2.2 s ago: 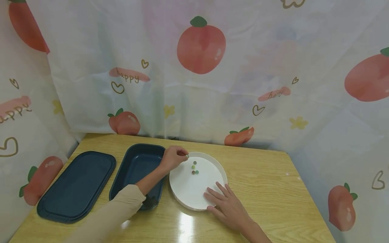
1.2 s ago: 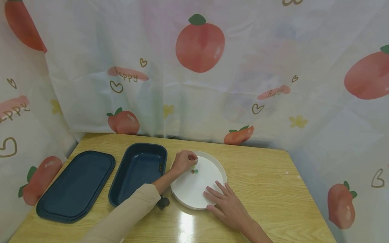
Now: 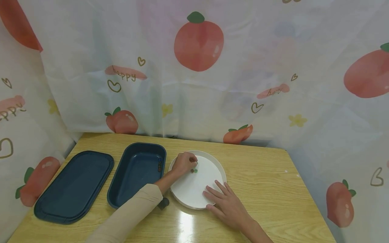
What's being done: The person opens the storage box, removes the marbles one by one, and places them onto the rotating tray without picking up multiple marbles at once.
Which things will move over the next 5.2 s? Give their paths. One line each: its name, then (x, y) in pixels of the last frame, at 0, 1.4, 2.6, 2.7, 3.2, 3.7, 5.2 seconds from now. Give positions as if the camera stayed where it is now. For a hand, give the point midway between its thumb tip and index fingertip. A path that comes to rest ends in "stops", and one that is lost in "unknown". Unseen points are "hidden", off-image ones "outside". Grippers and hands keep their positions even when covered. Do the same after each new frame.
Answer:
left hand: (204, 162) (203, 161) (174, 149) (170, 150) (167, 154) (166, 156) (167, 157)

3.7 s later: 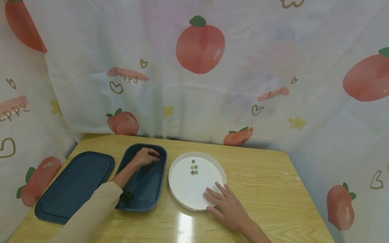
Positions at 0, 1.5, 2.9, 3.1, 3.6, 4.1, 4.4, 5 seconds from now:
blue glass marble: hidden (159, 160) (176, 154) (181, 157) (191, 162) (194, 169) (194, 174) (193, 177)
left hand: (166, 158) (167, 158) (183, 154) (189, 157) (198, 162) (201, 170) (201, 175) (200, 177)

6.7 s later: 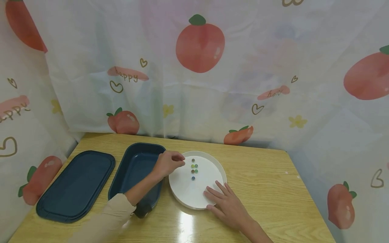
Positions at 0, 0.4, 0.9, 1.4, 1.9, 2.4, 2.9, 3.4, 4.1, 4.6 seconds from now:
reddish-brown glass marble: hidden hidden hidden hidden hidden hidden (161, 162) (161, 159) (163, 152) (177, 156)
left hand: (192, 161) (175, 155) (168, 153) (168, 154) (169, 158) (169, 160) (168, 161) (168, 158) (170, 151) (183, 156)

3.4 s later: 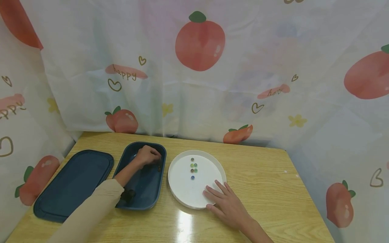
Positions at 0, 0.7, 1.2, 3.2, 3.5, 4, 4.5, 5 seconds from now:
reddish-brown glass marble: (160, 158) (163, 151) (176, 155) (190, 175) stops
left hand: (167, 157) (170, 150) (183, 155) (197, 174) (198, 175) (199, 175) (200, 171) (193, 160)

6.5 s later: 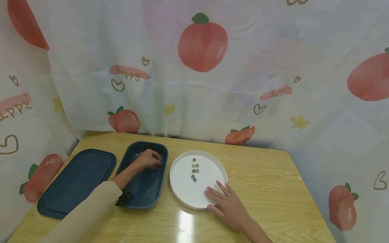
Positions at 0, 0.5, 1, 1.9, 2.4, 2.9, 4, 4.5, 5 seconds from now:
amber glass marble: hidden hidden (161, 165) (160, 160) (163, 153) (171, 154) (189, 163) (192, 166) (193, 169)
left hand: (168, 162) (169, 163) (169, 164) (169, 157) (170, 153) (178, 154) (196, 163) (199, 166) (200, 170)

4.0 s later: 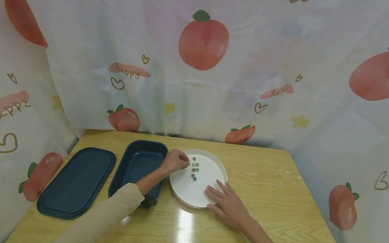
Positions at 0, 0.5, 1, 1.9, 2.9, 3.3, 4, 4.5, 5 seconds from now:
amber glass marble: (189, 162) (192, 165) (193, 168) (191, 172) stops
left hand: (196, 163) (199, 166) (200, 169) (199, 171) (198, 164) (187, 157) (169, 156) (169, 161) (168, 165)

